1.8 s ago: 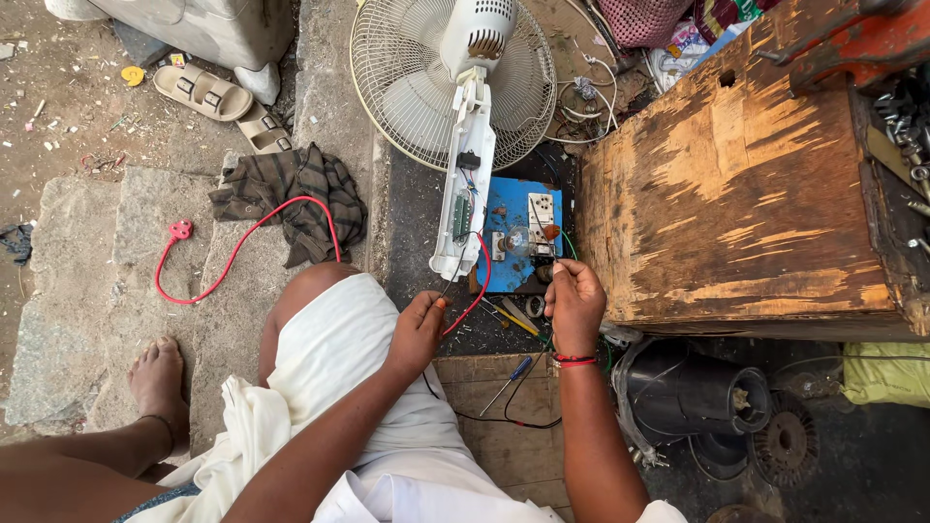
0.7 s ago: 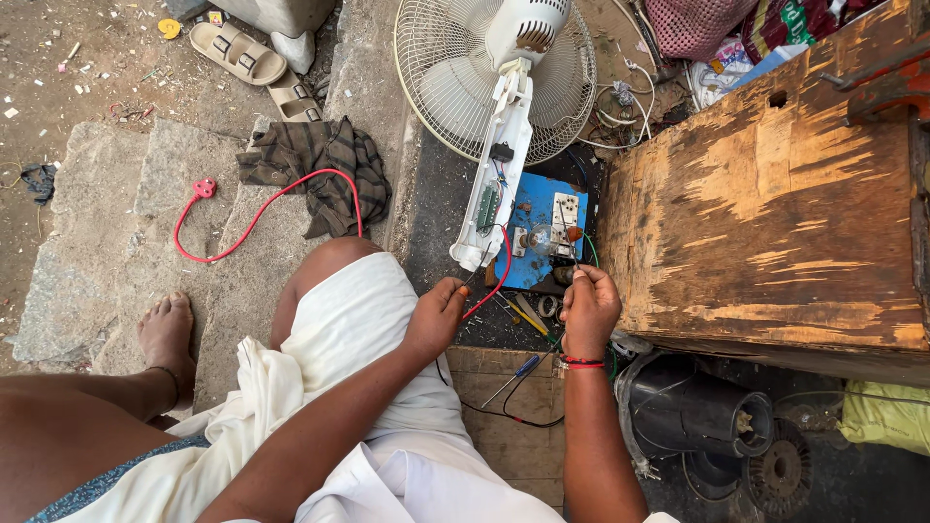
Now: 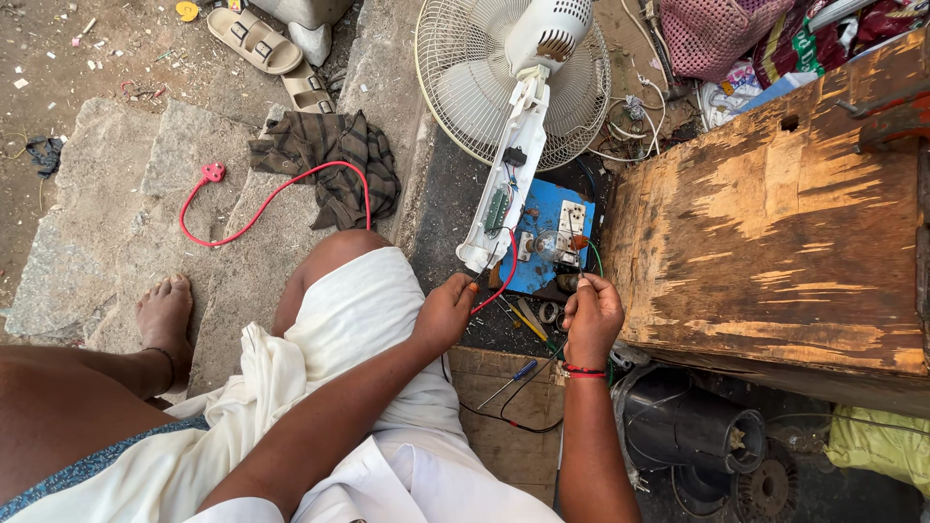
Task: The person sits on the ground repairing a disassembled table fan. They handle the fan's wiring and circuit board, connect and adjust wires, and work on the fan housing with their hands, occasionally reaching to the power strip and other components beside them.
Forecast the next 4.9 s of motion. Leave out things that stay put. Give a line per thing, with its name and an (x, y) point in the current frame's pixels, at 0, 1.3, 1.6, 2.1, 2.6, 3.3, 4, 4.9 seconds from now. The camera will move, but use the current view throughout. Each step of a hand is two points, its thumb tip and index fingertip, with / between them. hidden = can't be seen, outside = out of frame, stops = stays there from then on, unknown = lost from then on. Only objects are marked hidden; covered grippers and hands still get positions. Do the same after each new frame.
black test lead wire: (482, 269) (457, 261) (465, 259) (473, 261) (479, 263) (495, 263) (545, 288) (515, 264)
black test lead wire: (575, 254) (541, 241) (544, 242) (556, 242) (565, 241) (572, 264) (553, 275) (529, 251)
left hand: (475, 285)/(473, 290) (443, 279)/(447, 286) (449, 282)/(452, 290) (458, 285)/(461, 292) (466, 284)/(468, 289) (488, 278)/(489, 289) (541, 300)/(537, 308) (507, 278)/(508, 289)
right hand: (584, 281)/(581, 276) (545, 271)/(545, 267) (549, 272)/(548, 265) (562, 274)/(560, 268) (572, 275)/(571, 270) (578, 291)/(573, 292) (539, 325)/(532, 312) (518, 350)/(517, 348)

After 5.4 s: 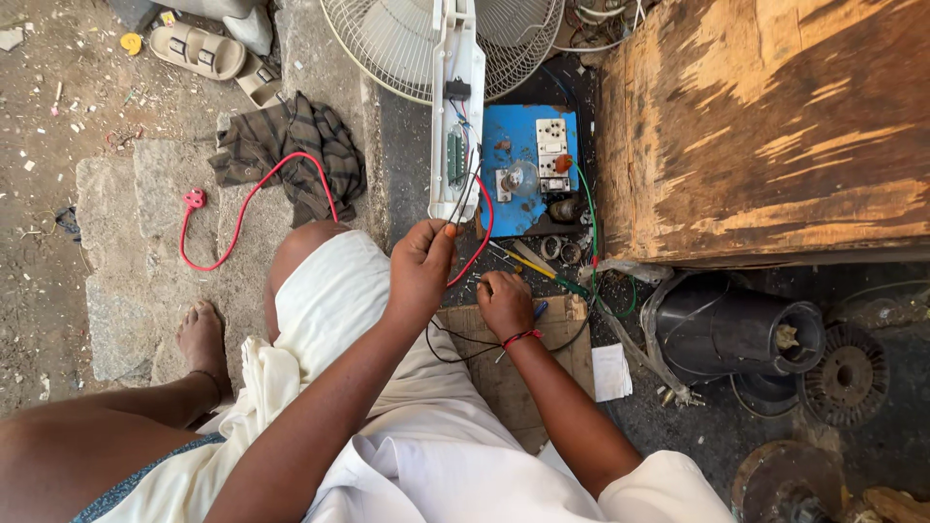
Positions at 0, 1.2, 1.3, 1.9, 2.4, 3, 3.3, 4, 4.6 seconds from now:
black test lead wire: (462, 203) (443, 242) (446, 247) (436, 253) (433, 248) (425, 241) (433, 230) (429, 234) (438, 232)
black test lead wire: (466, 186) (441, 234) (445, 239) (433, 243) (428, 241) (420, 233) (425, 223) (422, 221) (430, 221)
left hand: (450, 229)/(459, 234) (432, 269)/(442, 272) (433, 274)/(443, 277) (424, 279)/(434, 285) (421, 276)/(433, 280) (414, 269)/(426, 273) (420, 257)/(433, 263) stops
right hand: (479, 284)/(483, 281) (480, 316)/(487, 320) (480, 320)/(487, 321) (474, 332)/(481, 334) (471, 324)/(477, 326) (477, 289)/(485, 294) (481, 274)/(488, 278) stops

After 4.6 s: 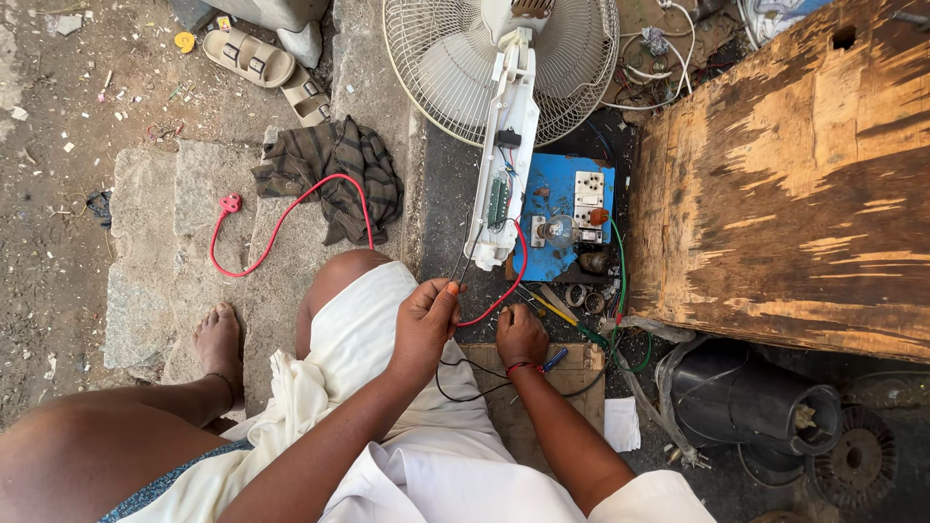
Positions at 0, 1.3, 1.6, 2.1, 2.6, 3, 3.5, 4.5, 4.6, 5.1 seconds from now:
black test lead wire: (466, 263) (455, 274) (452, 272) (452, 269) (452, 266) (453, 260) (470, 254) (483, 241) (479, 243) (475, 243)
black test lead wire: (461, 251) (447, 262) (446, 261) (445, 257) (445, 253) (444, 246) (462, 241) (476, 225) (475, 226) (467, 230)
left hand: (452, 285)/(464, 292) (440, 296)/(451, 299) (439, 294)/(449, 297) (437, 292)/(447, 296) (436, 290)/(447, 293) (437, 286)/(449, 289) (456, 279)/(467, 284) (470, 263)/(481, 269) (467, 265)/(479, 270) (461, 266)/(473, 271)
right hand: (504, 305)/(511, 309) (482, 343)/(489, 343) (481, 341)/(486, 341) (476, 341)/(482, 341) (476, 335)/(482, 336) (482, 323)/(488, 327) (499, 305)/(507, 307) (535, 291)/(538, 291) (561, 287)/(563, 286) (600, 182)/(622, 190)

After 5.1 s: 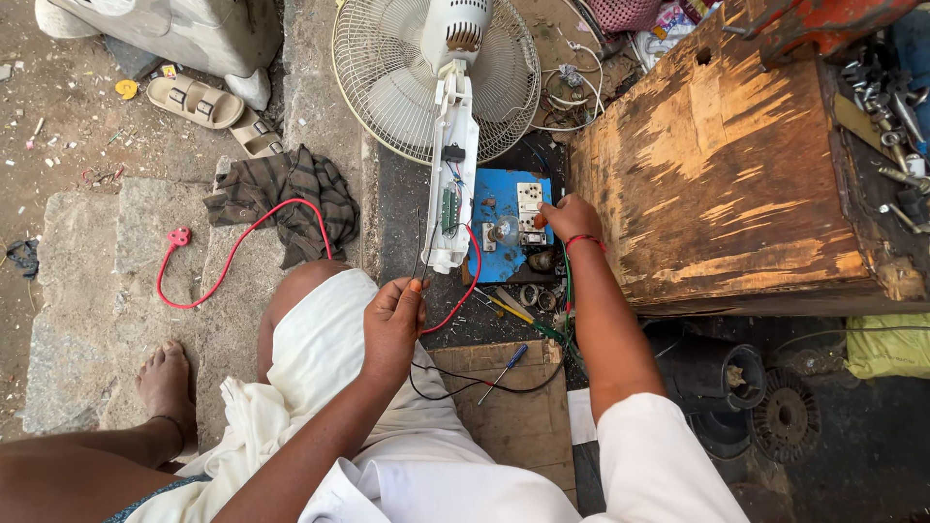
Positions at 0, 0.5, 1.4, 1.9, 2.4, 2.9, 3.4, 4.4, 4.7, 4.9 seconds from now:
black test lead wire: (427, 261) (432, 264) (432, 265) (437, 256) (439, 235) (385, 175) (250, 211) (234, 266) stops
black test lead wire: (418, 250) (425, 252) (425, 250) (431, 241) (432, 225) (444, 200) (296, 112) (221, 227) (237, 247) (241, 251)
left hand: (415, 284)/(428, 288) (421, 287)/(433, 291) (423, 287)/(436, 290) (430, 278)/(442, 282) (438, 253)/(449, 257) (394, 207)/(404, 202) (213, 200)/(224, 188) (238, 264)/(244, 257) stops
right hand: (538, 205)/(559, 211) (534, 226)/(547, 230) (534, 226)/(544, 230) (561, 205)/(571, 217) (450, 326)/(447, 323) (447, 253)/(443, 256) (336, 151)/(326, 155) (254, 230)/(255, 223) (257, 247)/(259, 243) (262, 252)/(264, 248)

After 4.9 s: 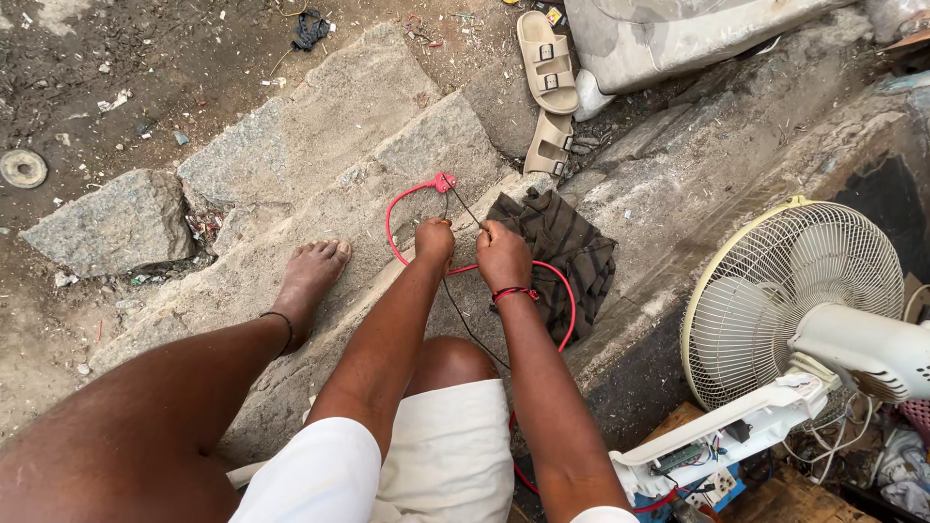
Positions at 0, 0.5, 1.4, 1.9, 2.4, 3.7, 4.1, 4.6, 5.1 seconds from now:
black test lead wire: (446, 206) (444, 206) (442, 205) (434, 207) (428, 207) stops
black test lead wire: (466, 206) (466, 209) (463, 209) (454, 216) (459, 208) (453, 209) (451, 213) stops
left hand: (451, 211)/(459, 210) (447, 211)/(455, 208) (445, 209)/(452, 205) (437, 214)/(446, 209) (436, 203)/(455, 200) (426, 215)/(435, 215) (427, 215)/(436, 214) (427, 215)/(439, 213) (428, 208)/(440, 209)
right hand: (479, 227)/(481, 221) (481, 229)/(482, 221) (474, 228)/(476, 225) (461, 230)/(462, 231) (467, 229)/(468, 226) (463, 230)/(466, 226) (460, 231)/(462, 229) stops

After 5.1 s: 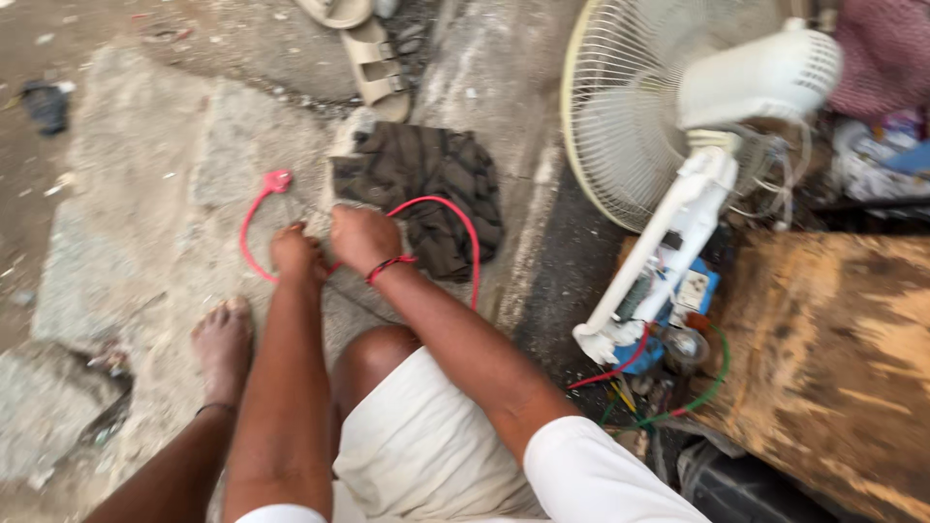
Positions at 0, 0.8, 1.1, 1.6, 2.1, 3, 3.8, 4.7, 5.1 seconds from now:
black test lead wire: (288, 211) (405, 156) (475, 214) (546, 242) (567, 269) (550, 279) (544, 272) (546, 286) (561, 286)
black test lead wire: (310, 205) (450, 212) (514, 207) (577, 243) (604, 265) (588, 271) (579, 267) (582, 273) (595, 273)
orange plug with green wire: (697, 321) (697, 321) (697, 321) (697, 321) (697, 321) (682, 294) (680, 290) (690, 298) (721, 297)
left hand: (290, 207)/(304, 199) (414, 183)/(431, 187) (506, 225)/(510, 233) (560, 298)/(562, 310) (577, 334)/(582, 348) (567, 338)/(573, 352) (563, 335)/(571, 348) (565, 339)/(573, 351) (577, 338)/(583, 352)
right hand: (331, 210)/(333, 216) (470, 232)/(470, 214) (519, 296)/(519, 273) (569, 365)/(571, 342) (663, 264)/(677, 250) (617, 249)/(638, 250) (622, 245)/(639, 248) (630, 248)/(637, 253) (657, 243)/(665, 257)

